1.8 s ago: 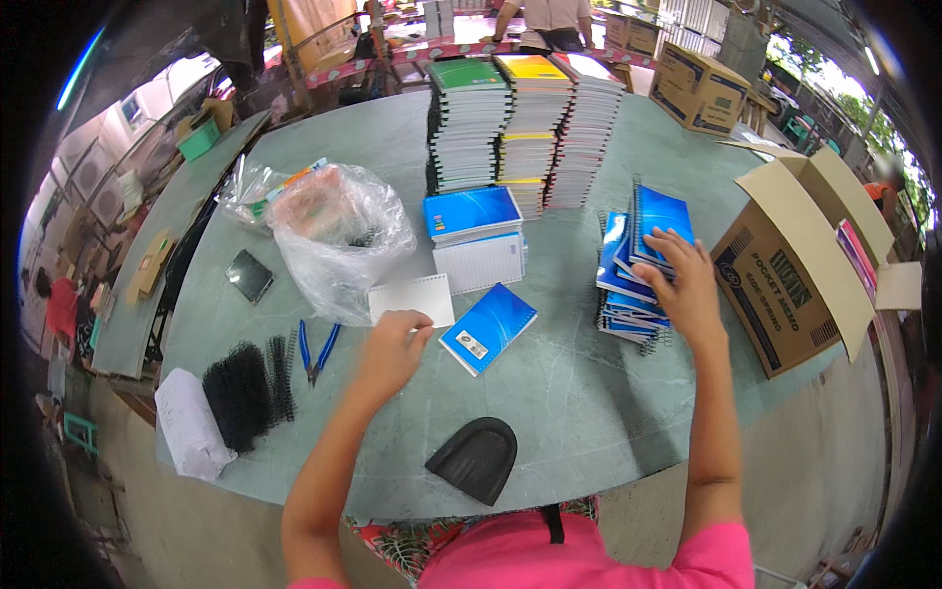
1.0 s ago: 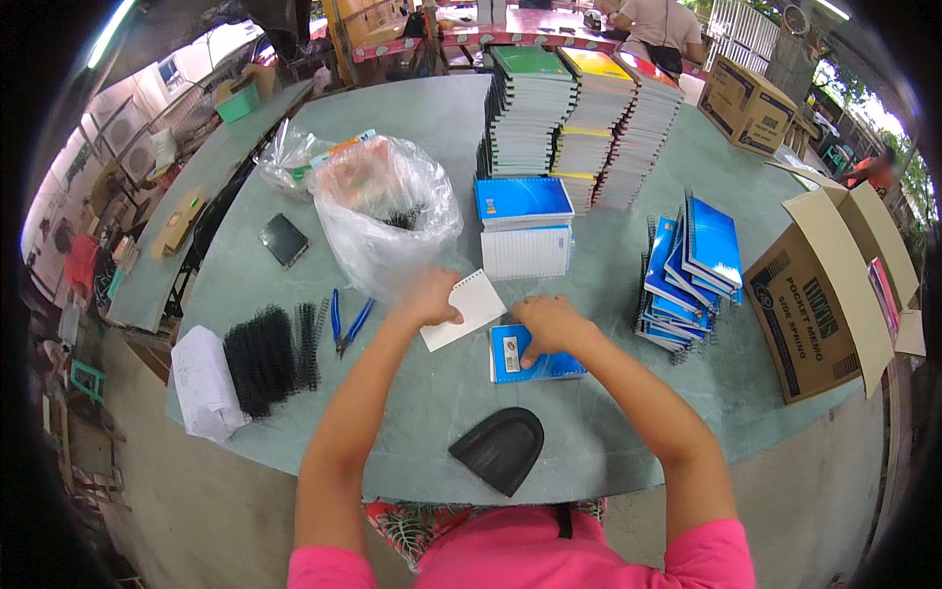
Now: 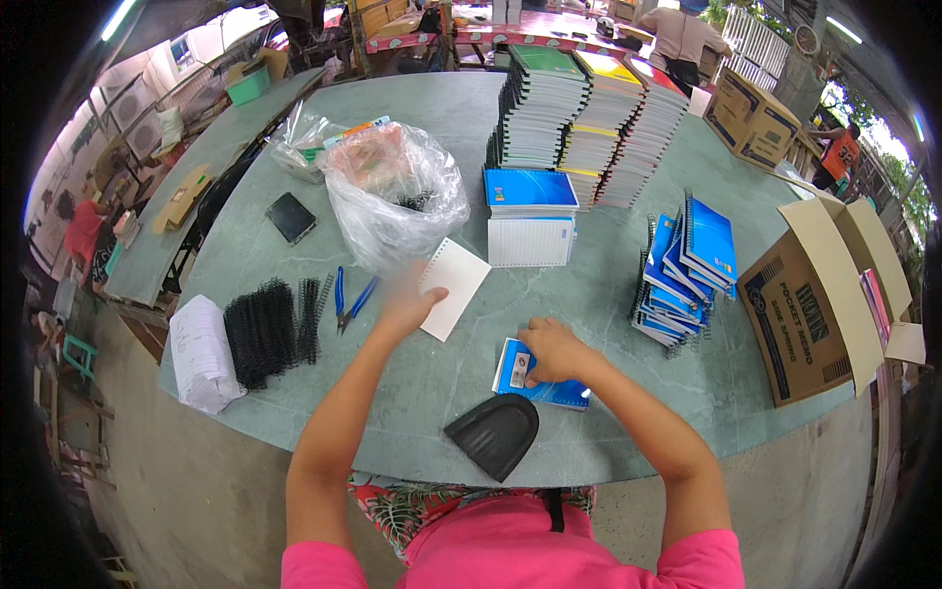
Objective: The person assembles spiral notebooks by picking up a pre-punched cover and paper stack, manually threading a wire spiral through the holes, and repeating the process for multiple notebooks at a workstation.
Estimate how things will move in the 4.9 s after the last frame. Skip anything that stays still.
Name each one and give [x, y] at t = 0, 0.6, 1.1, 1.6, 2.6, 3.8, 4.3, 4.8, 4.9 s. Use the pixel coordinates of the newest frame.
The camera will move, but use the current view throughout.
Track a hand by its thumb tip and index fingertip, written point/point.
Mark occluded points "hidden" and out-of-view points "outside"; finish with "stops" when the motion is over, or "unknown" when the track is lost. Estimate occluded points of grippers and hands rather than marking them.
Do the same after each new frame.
loose punched cover, blue front and white back: [449, 289] [479, 298] [489, 253] [544, 227] [553, 249] stops
blue pocket notebook: [542, 375] [577, 334] [574, 351] [561, 363] [497, 337] [517, 339] stops
left hand: [435, 291]/[422, 271] [468, 293]/[467, 273] [477, 248]/[490, 242] [520, 201]/[509, 217] [487, 351]/[479, 333] [449, 342]/[445, 334] [458, 345]/[453, 332] [458, 346]/[449, 338] [456, 350]/[448, 344]
right hand: [531, 383]/[520, 339] [568, 302]/[534, 312] [589, 313]/[565, 310] [575, 318]/[556, 304] [513, 340]/[517, 319] [468, 343]/[480, 333] [473, 345]/[484, 341] [471, 348]/[473, 338] [467, 348]/[467, 336]

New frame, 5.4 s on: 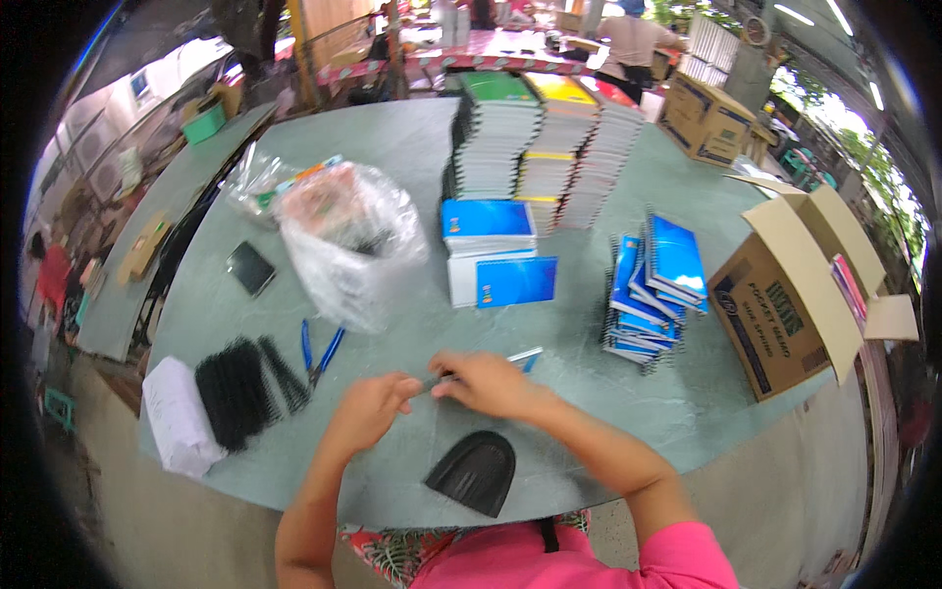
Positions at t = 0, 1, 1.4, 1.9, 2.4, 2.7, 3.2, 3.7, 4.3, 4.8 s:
black wire spiral: [397, 398] [398, 390] [406, 395] [401, 397] [399, 388] [431, 370] [407, 334] [424, 346] [453, 368] [447, 362]
black rubber heel-shaped pad: [474, 471] [474, 471] [474, 471] [474, 471] [474, 471] [474, 471] [446, 395] [441, 401] [464, 390] [476, 399]
left hand: [416, 396]/[411, 385] [433, 391]/[425, 376] [433, 391]/[424, 375] [433, 400]/[421, 394] [434, 387]/[422, 373] [470, 409]/[449, 395] [440, 377]/[438, 346] [428, 368]/[427, 347] [456, 376]/[461, 358] [470, 370]/[469, 351]
right hand: [441, 393]/[435, 373] [439, 386]/[442, 374] [448, 390]/[446, 373] [452, 393]/[448, 380] [447, 383]/[448, 368] [458, 373]/[454, 357] [498, 371]/[495, 357] [498, 372]/[495, 359] [490, 390]/[483, 373] [492, 390]/[480, 372]

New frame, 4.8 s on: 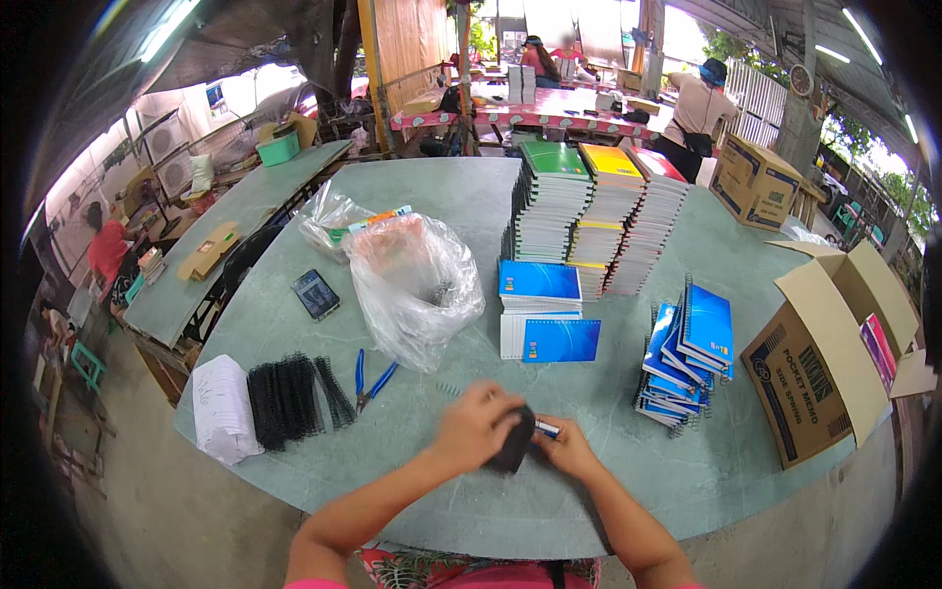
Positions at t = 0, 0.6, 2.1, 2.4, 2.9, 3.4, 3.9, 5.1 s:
blue pocket notebook: [536, 430] [519, 428] [499, 428] [540, 416] [694, 229] [703, 324] stops
black wire spiral: [489, 406] [507, 423] [492, 417] [538, 398] [693, 219] [682, 318] stops
black rubber heel-shaped pad: [509, 439] [486, 505] stops
black smartphone: [315, 294] [315, 294] [315, 294] [315, 294] [315, 294] [315, 294] [321, 296] [317, 316]
left hand: [508, 414]/[509, 397] [503, 438]/[499, 416] [536, 433]/[544, 422] [518, 388]/[507, 354] [651, 277]/[665, 241] [489, 275]/[486, 253] [328, 294]/[297, 291] [297, 316]/[296, 306]
right hand: [527, 437]/[518, 420] [528, 433]/[522, 419] [529, 433]/[532, 430] [560, 417]/[555, 411] [683, 370]/[700, 349] [622, 438]/[622, 432] [541, 425]/[543, 413] [544, 423]/[546, 413]

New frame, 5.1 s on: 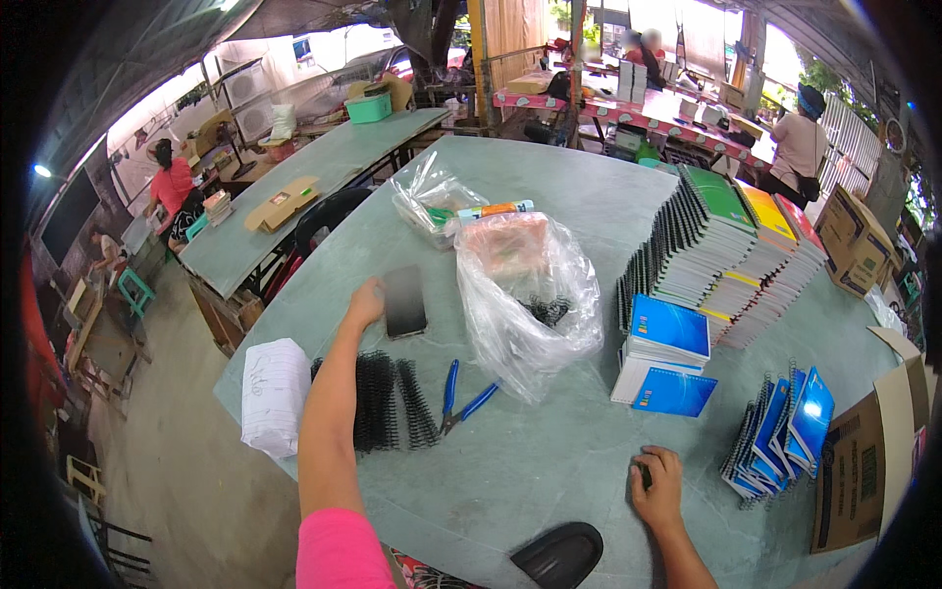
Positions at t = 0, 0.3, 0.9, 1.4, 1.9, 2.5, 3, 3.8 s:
loose punched cover, blue front and white back: [674, 393] [674, 393] [674, 393] [674, 393] [674, 393] [674, 393] [674, 393] [643, 393]
black smartphone: [403, 300] [428, 299] [416, 303] stops
left hand: [379, 295]/[379, 283] [420, 284]/[400, 272] [423, 290]/[400, 268] [391, 297]/[398, 282] [388, 292]/[392, 297] [410, 278]/[417, 270] [521, 479]/[534, 472] [534, 446]/[538, 436]
right hand: [633, 473]/[638, 464] [640, 475]/[644, 466] [635, 472]/[640, 463] [637, 471]/[642, 462] [640, 471]/[644, 462] [640, 472]/[645, 461] [657, 354]/[659, 330] [666, 401]/[699, 385]

